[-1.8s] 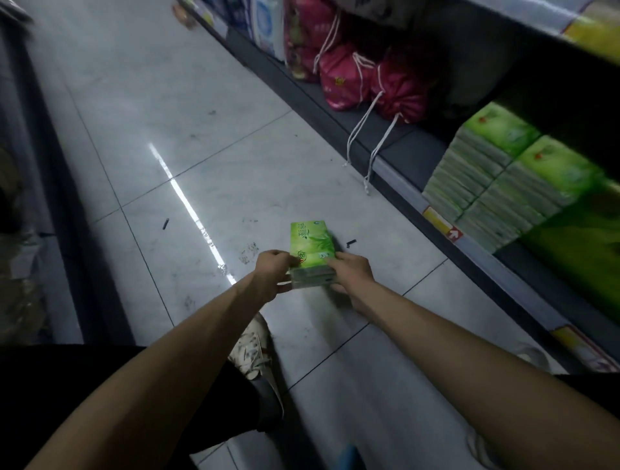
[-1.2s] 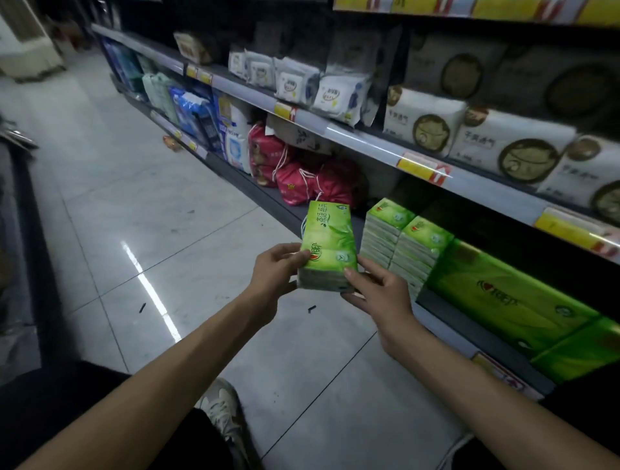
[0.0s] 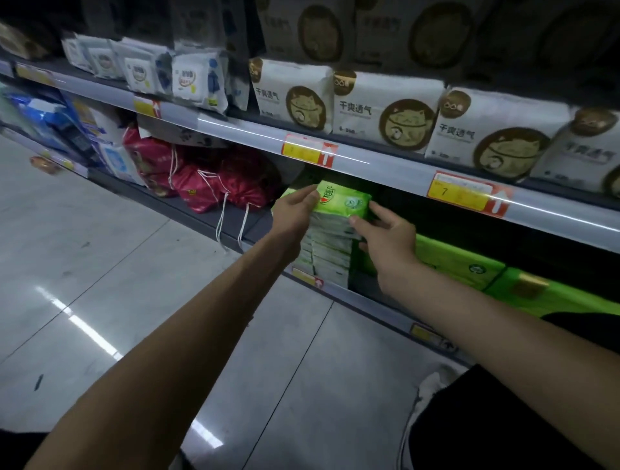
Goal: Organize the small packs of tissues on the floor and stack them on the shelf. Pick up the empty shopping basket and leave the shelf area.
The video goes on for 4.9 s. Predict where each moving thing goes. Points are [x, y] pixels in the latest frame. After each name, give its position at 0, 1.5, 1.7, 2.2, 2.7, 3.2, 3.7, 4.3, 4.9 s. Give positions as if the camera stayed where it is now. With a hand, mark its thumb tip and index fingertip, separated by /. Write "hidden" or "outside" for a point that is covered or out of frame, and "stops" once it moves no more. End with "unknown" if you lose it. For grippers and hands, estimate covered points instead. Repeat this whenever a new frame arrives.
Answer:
left hand: [317, 196]/[318, 192] [312, 219]/[311, 214] [313, 217]/[311, 215] [318, 236]/[303, 208] [311, 263]/[299, 214] [292, 298]/[273, 225] [282, 340]/[262, 283] [274, 354]/[260, 315] [221, 331]/[206, 272]
right hand: [351, 217]/[370, 200] [343, 222]/[361, 211] [344, 226]/[361, 212] [349, 244]/[361, 217] [354, 268]/[372, 228] [350, 302]/[383, 221] [316, 355]/[333, 283] [304, 374]/[304, 318] [290, 379]/[324, 290]

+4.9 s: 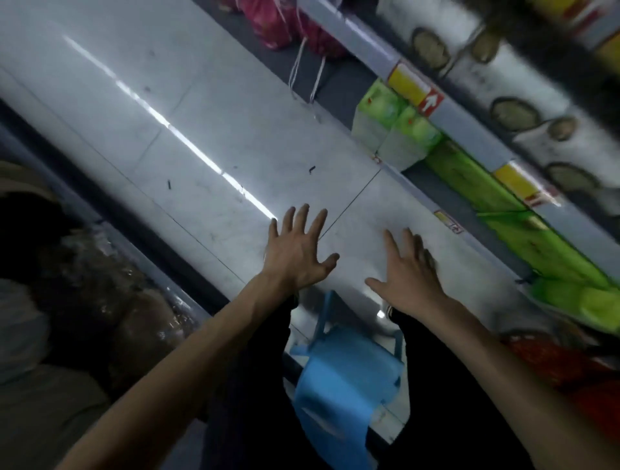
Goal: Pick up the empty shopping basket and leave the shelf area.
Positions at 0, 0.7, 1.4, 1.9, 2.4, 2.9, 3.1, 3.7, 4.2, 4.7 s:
red plastic shopping basket: [567, 383] [567, 383] [567, 383] [567, 383] [567, 383] [553, 420] [546, 413] [482, 363] [412, 301] [265, 198]
left hand: [337, 253]/[323, 206] [583, 407]/outside unknown
right hand: [366, 275]/[391, 228] outside unknown

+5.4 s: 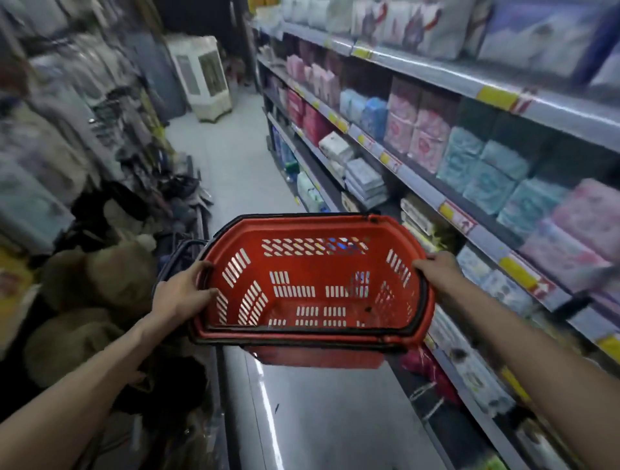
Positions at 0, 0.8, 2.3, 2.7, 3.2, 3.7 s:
red plastic shopping basket: [315, 289] [259, 148] [213, 89] [210, 86] [209, 82] [212, 103]
left hand: [218, 291]/[211, 265] [182, 146]/[171, 136] [174, 82]/[168, 80] [174, 78]/[171, 75] [178, 76]/[176, 76] [187, 98]/[181, 100]
right hand: [412, 266]/[412, 269] [318, 110]/[321, 107] [247, 72]/[246, 69] [241, 73]/[243, 74] [231, 69]/[235, 70] [235, 93]/[235, 94]

